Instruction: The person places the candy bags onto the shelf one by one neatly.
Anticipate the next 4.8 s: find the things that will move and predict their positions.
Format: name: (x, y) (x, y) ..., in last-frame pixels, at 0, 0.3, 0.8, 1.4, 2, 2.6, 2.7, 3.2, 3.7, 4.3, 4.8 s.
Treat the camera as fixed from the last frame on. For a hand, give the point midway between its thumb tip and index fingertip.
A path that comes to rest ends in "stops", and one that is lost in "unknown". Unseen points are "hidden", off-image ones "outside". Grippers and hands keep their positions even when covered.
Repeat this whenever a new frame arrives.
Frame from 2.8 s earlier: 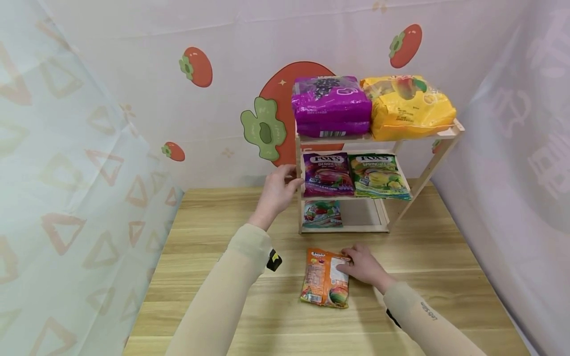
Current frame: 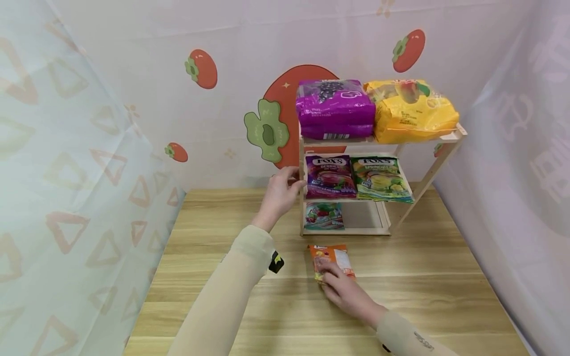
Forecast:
orange Fox's Fruits candy bag: (332, 267) (335, 259) (347, 260) (358, 261) (371, 264) (373, 264) (372, 265) stops
right hand: (319, 288) (330, 278) (355, 281) (372, 283) (391, 285) (396, 287) (394, 291) (394, 288) (384, 263) (382, 265) (381, 268)

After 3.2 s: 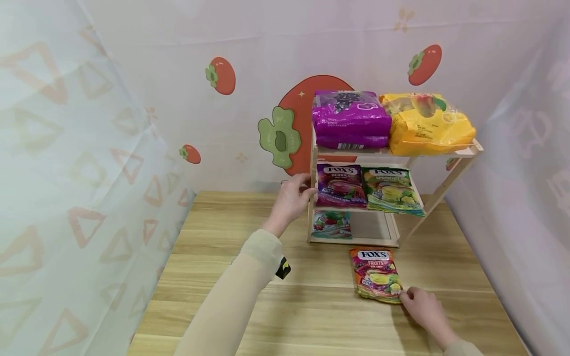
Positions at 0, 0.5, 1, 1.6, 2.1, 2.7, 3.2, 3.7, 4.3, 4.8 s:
orange Fox's Fruits candy bag: (377, 275) (377, 275) (376, 274) (376, 274) (375, 273) (378, 272) (382, 270) (382, 265) (381, 256) (380, 252)
right hand: (402, 300) (392, 274) (390, 276) (389, 279) (389, 276) (390, 273) (391, 270) (391, 263) (391, 255) (391, 251)

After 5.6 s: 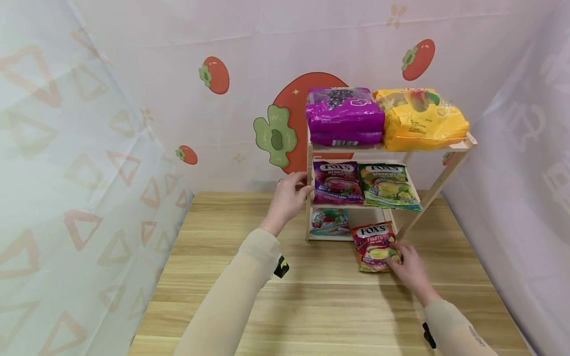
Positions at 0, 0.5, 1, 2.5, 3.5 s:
orange Fox's Fruits candy bag: (376, 246) (375, 248) (375, 248) (370, 232) (368, 223)
right hand: (387, 253) (381, 263) (377, 265) (378, 246) (370, 243)

